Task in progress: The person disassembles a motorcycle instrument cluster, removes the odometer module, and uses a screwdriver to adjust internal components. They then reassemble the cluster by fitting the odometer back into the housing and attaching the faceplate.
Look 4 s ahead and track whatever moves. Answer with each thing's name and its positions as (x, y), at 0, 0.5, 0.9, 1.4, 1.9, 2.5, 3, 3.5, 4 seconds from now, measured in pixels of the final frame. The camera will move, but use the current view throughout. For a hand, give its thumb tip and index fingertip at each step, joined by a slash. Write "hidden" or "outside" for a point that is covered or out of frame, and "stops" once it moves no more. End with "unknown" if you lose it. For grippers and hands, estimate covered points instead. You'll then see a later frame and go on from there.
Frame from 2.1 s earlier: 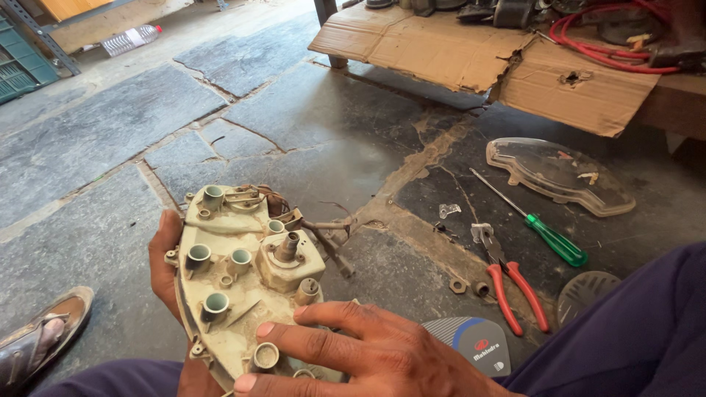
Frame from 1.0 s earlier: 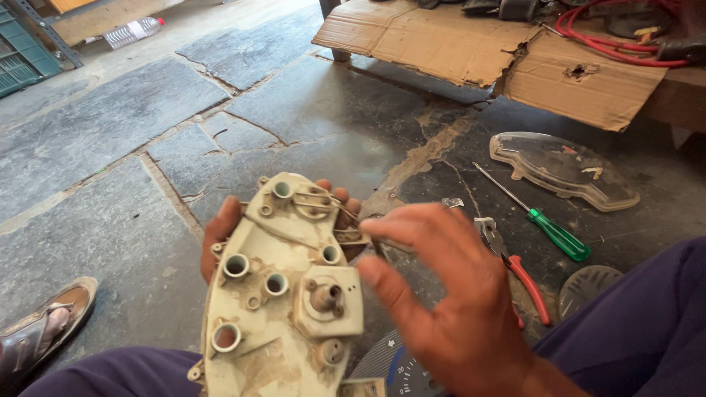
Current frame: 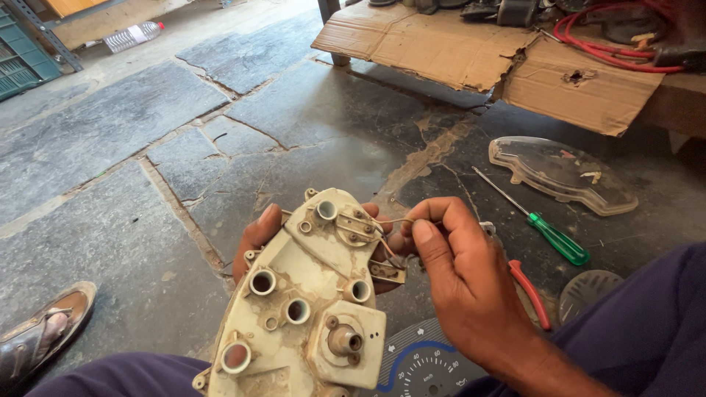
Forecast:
cream plastic instrument cluster housing: (302, 320) (288, 319) (274, 313) (267, 314) (269, 316) hidden hidden hidden hidden
left hand: (270, 209)/(366, 215) (262, 208)/(371, 213) (242, 207)/(355, 202) (235, 207)/(350, 202) (235, 206)/(354, 204) unknown
right hand: (420, 226)/(406, 227) (410, 225)/(400, 225) (406, 229)/(401, 217) (401, 240)/(381, 231) (389, 246)/(386, 248) (379, 263)/(396, 259) (374, 271)/(394, 258) (366, 272)/(381, 251) (376, 260)/(390, 246)

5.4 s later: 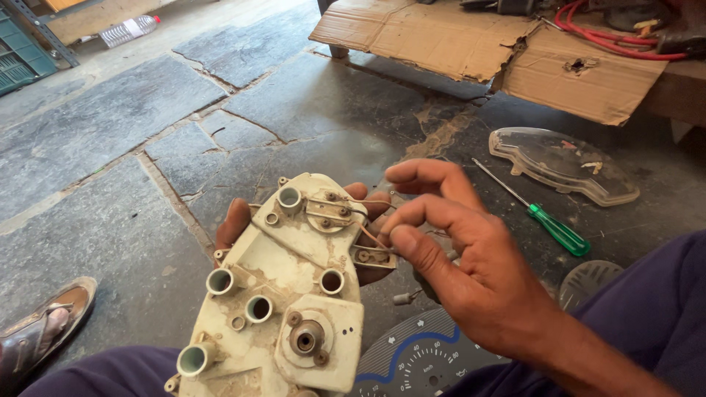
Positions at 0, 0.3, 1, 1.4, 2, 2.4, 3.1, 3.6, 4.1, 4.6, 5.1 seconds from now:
cream plastic instrument cluster housing: (276, 312) (285, 316) (283, 309) (287, 311) (281, 311) (279, 311) (301, 319) (294, 313) (288, 318) stops
left hand: (235, 197)/(356, 195) (244, 201)/(368, 201) stops
right hand: (398, 239)/(388, 243) (431, 195)/(394, 208) (457, 170)/(409, 249) (413, 216)/(399, 250) (409, 212)/(381, 222) (372, 259)/(385, 244) (390, 263)/(337, 227) (398, 275)/(371, 274) (389, 262)/(396, 242) (379, 261)/(396, 240) (381, 258)/(394, 239)

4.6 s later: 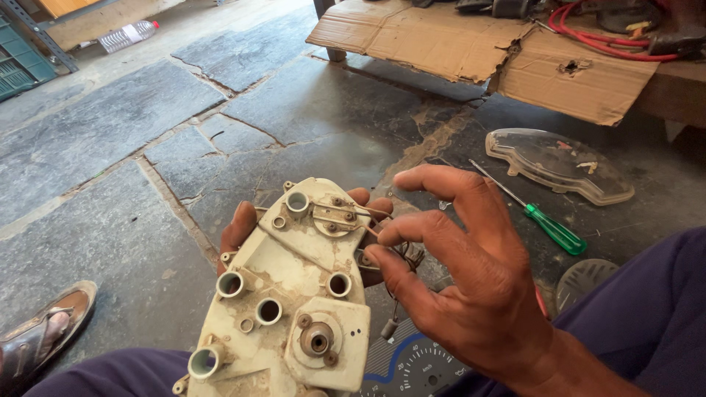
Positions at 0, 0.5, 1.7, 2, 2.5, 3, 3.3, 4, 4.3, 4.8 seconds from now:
cream plastic instrument cluster housing: (285, 315) (286, 317) (312, 210) (370, 187) (321, 216) (290, 222) (313, 226) (330, 219) (330, 224) (361, 232)
clear plastic cluster cover: (559, 164) (559, 164) (559, 164) (559, 164) (559, 164) (559, 164) (559, 164) (559, 164) (559, 164) (540, 153)
red-handled pliers: (539, 300) (539, 300) (539, 300) (539, 300) (539, 300) (539, 300) (539, 300) (510, 266) stops
left hand: (245, 204)/(358, 200) (245, 202)/(362, 200) (202, 197)/(275, 203) (216, 185)/(272, 199) (213, 216)/(254, 209) (186, 239)/(232, 225) (207, 231)/(255, 223) (225, 224)/(263, 216) (230, 226)/(270, 214) (259, 220)/(302, 216)
right hand: (373, 258)/(390, 236) (375, 254)/(388, 236) (382, 241)/(374, 170) (500, 162)/(449, 168) (485, 154)/(477, 160) (541, 165)/(556, 147) (485, 223)/(504, 202) (503, 256)/(529, 198) (522, 212)/(546, 204) (549, 185)/(582, 126)

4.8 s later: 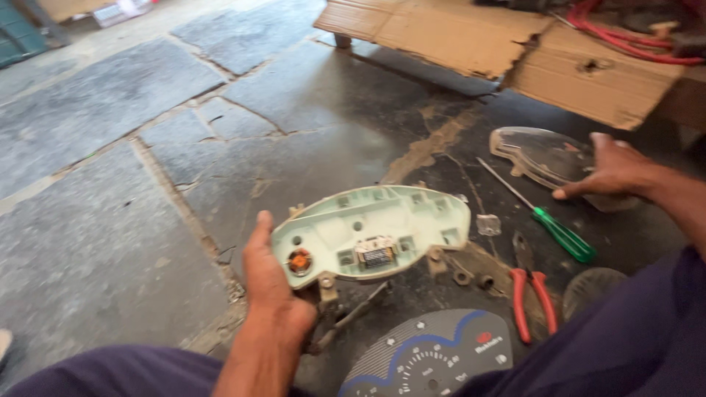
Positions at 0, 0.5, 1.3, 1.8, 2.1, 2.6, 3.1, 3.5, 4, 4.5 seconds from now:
cream plastic instrument cluster housing: (370, 234) (375, 238) (309, 215) (329, 223) (328, 216) (328, 213) (379, 260) (412, 277) (403, 272) (398, 268)
gray Mahindra speedometer faceplate: (427, 363) (427, 363) (427, 363) (419, 386) (430, 385) (445, 339) (453, 214) (436, 246) (430, 257) (417, 253)
clear plastic cluster cover: (560, 164) (555, 165) (573, 178) stops
left hand: (265, 214)/(309, 213) (268, 210)/(313, 212) (204, 224)/(253, 207) (217, 215)/(264, 207) (213, 212)/(257, 208) (203, 209)/(271, 198) (263, 207)/(332, 216) (290, 214)/(360, 216) (276, 218)/(351, 216) (265, 217)/(352, 217)
right hand: (561, 196)/(599, 139) (557, 197)/(596, 147) (469, 251)/(474, 223) (404, 355)/(397, 328) (419, 320)/(423, 320) (438, 283)/(429, 281) (472, 155)/(455, 157) (437, 189)/(423, 188) (428, 195)/(413, 191) (430, 185)/(422, 170)

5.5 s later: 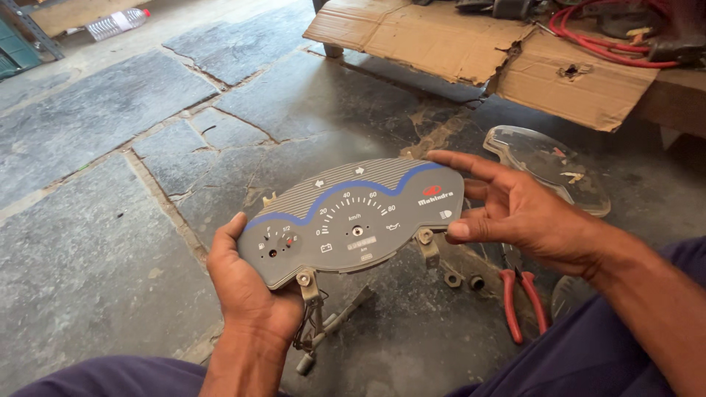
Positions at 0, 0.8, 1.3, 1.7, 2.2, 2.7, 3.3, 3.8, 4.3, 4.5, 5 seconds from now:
cream plastic instrument cluster housing: (352, 234) (360, 220) (360, 212) (360, 214) (359, 213) (361, 205) (362, 200) (352, 214) (347, 215) (342, 214) (339, 215)
gray Mahindra speedometer faceplate: (353, 217) (361, 202) (361, 192) (361, 195) (360, 195) (361, 187) (361, 183) (351, 196) (345, 198) (341, 197) (339, 198)
left hand: (237, 217)/(270, 207) (282, 208)/(292, 203) (312, 218)/(279, 190) (329, 224)/(273, 206) (332, 225)/(272, 202) (303, 201)/(234, 193) (340, 226)/(353, 208) (338, 227)/(338, 213) (334, 232)/(333, 222) (330, 230)/(328, 222) (329, 231)/(326, 220)
right hand: (452, 232)/(429, 157) (446, 224)/(437, 141) (447, 217)/(443, 142) (446, 220)/(443, 146) (441, 222)/(439, 145) (441, 217)/(443, 142) (440, 216)/(445, 143) (430, 226)/(432, 153) (423, 229)/(429, 152) (424, 228)/(430, 154) (424, 228)/(431, 144)

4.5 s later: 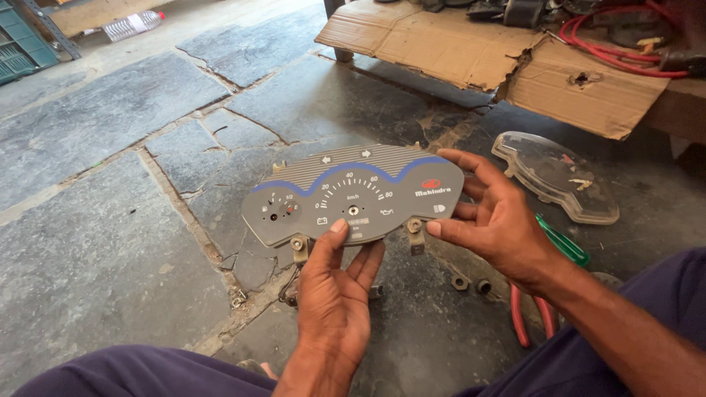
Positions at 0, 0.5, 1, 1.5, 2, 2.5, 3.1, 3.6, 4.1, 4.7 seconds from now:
cream plastic instrument cluster housing: (352, 212) (349, 212) (348, 212) (351, 211) (353, 205) (353, 204) (354, 207) (355, 208) (323, 206) (306, 202)
gray Mahindra speedometer faceplate: (352, 195) (349, 196) (349, 195) (350, 194) (354, 189) (354, 187) (354, 190) (356, 191) (322, 188) (304, 182)
left hand: (340, 227)/(338, 219) (339, 227)/(336, 217) (340, 226)/(337, 218) (341, 226)/(337, 216) (351, 227)/(338, 210) (353, 225)/(341, 208) (354, 227)/(342, 210) (358, 229)/(346, 213) (325, 220)/(315, 211) (311, 217)/(297, 207)
right hand: (432, 228)/(440, 156) (432, 228)/(442, 147) (434, 222)/(441, 149) (433, 222)/(437, 151) (435, 218)/(439, 148) (436, 216)/(441, 146) (439, 218)/(441, 149) (440, 217)/(442, 150) (472, 165)/(477, 124) (468, 246)/(469, 234)

